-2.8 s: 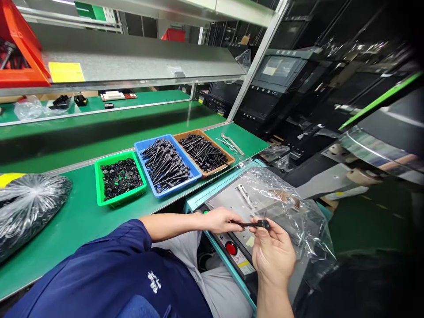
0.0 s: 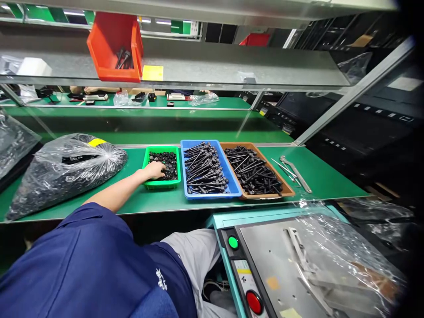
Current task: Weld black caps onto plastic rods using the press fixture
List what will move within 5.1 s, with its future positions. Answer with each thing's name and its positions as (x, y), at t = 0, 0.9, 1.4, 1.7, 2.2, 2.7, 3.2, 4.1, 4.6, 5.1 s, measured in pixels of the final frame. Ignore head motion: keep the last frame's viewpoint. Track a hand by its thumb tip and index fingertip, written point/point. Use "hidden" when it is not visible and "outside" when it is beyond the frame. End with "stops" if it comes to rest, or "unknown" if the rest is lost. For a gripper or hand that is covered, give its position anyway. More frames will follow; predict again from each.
black plastic rod: hidden hidden hidden hidden outside outside outside outside (331, 312) (387, 304)
small black cap: hidden (218, 210) (273, 290) outside outside outside outside outside (359, 311) (417, 309)
clear plastic film: (351, 261) (351, 261) (351, 261) (351, 261) (351, 261) (351, 261) (351, 261) outside outside (399, 293)
left hand: (164, 175)/(165, 171) (221, 214)/(221, 211) (270, 287)/(270, 283) outside/(303, 315) outside outside outside (325, 271)/(315, 256) (347, 281)/(344, 275) (372, 293)/(359, 283)

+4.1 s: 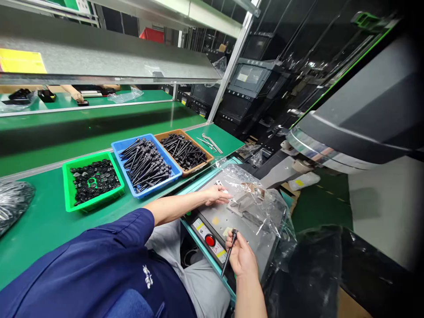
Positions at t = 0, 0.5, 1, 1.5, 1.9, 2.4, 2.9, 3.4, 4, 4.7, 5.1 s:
black plastic rod: (229, 252) (236, 217) (250, 197) (251, 195) (251, 194) (245, 195) stops
small black cap: (235, 232) (247, 208) (260, 192) stops
clear plastic film: (257, 201) (257, 200) (253, 189) (251, 189) (253, 190) (257, 202) stops
left hand: (234, 198)/(230, 192) (239, 197)/(239, 194) (245, 196)/(242, 194) (244, 196)/(241, 196) (242, 198)/(241, 197) (234, 201)/(233, 198) (190, 207)/(191, 194) (190, 213)/(190, 196) (191, 213)/(190, 196) (234, 204)/(231, 196) (238, 201)/(236, 195)
right hand: (236, 231)/(234, 231) (244, 207)/(249, 205) (256, 191)/(262, 190) unknown

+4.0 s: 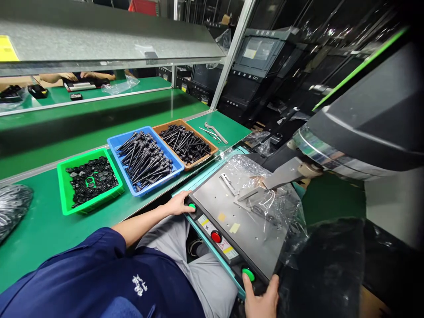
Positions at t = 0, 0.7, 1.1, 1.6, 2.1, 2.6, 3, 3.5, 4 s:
black plastic rod: (252, 190) (252, 190) (252, 190) (257, 193) (243, 215) (236, 219) (230, 213) (217, 212) (198, 198)
small black cap: (269, 185) (269, 185) (269, 185) (270, 187) (257, 208) (249, 217) (244, 208) (229, 204) (209, 188)
clear plastic film: (266, 196) (266, 196) (270, 198) (262, 182) (261, 189) (250, 201) stops
left hand: (194, 210)/(194, 191) (242, 199)/(237, 190) (247, 197)/(244, 190) (259, 185)/(256, 180) (250, 188)/(250, 181) (229, 209)/(234, 200) (225, 220)/(228, 222) (218, 218)/(220, 218) (191, 210)/(194, 206)
right hand: (245, 272)/(275, 275) (260, 277)/(274, 275) (238, 221)/(239, 213) (266, 183)/(268, 182) (255, 208)/(257, 202) (244, 220)/(251, 210) (231, 209)/(234, 201) (218, 207)/(224, 202) (206, 203)/(216, 196)

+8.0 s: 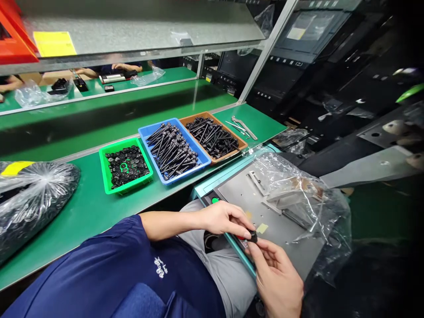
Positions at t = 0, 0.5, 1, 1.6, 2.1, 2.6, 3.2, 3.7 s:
black plastic rod: (246, 238) (251, 237) (265, 244) (283, 248) (276, 235) (293, 204) (299, 197) (304, 192)
small black cap: (253, 236) (260, 236) (280, 243) (312, 248) (303, 242) (307, 203) (317, 195) (323, 189)
clear plastic film: (307, 201) (307, 201) (307, 201) (315, 206) (319, 204) (319, 196) (320, 194) (317, 185)
left hand: (254, 241)/(256, 231) (258, 242)/(260, 233) (255, 219)/(257, 207) (278, 194)/(269, 187) (286, 189)/(282, 190) (313, 181)/(312, 181) (312, 180)/(311, 182) (300, 180)/(300, 182)
right hand: (250, 243)/(254, 240) (254, 240)/(264, 237) (267, 242)/(282, 235) (293, 242)/(300, 235) (289, 233)/(288, 223) (295, 198)/(303, 192) (304, 190)/(308, 187) (307, 183)/(310, 185)

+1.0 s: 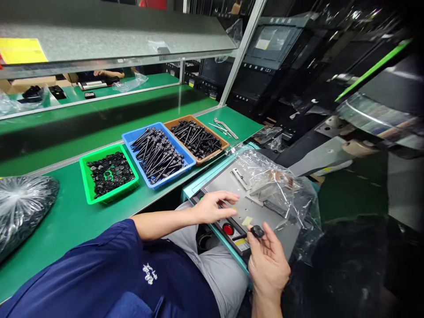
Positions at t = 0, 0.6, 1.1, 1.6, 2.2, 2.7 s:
black plastic rod: (246, 235) (262, 236) (256, 225) (269, 195) (272, 188) (277, 183)
small black cap: (258, 231) (283, 232) (277, 228) (278, 192) (286, 185) (291, 179)
clear plastic film: (280, 193) (284, 194) (286, 191) (285, 184) (286, 183) (285, 176)
left hand: (237, 213)/(238, 201) (257, 187)/(250, 182) (262, 182)/(260, 183) (282, 173)/(281, 173) (281, 172)/(281, 173) (273, 173)/(273, 174)
right hand: (248, 233)/(262, 224) (270, 229)/(277, 222) (267, 221)/(266, 213) (270, 189)/(277, 183) (277, 182)/(281, 178) (279, 175)/(283, 177)

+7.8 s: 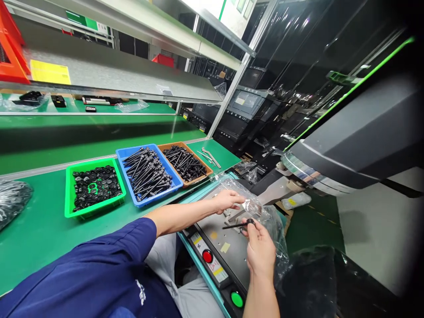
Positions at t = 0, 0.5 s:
left hand: (247, 200)/(242, 203) (224, 238)/(224, 234)
right hand: (251, 221)/(250, 218) (251, 231)/(251, 226)

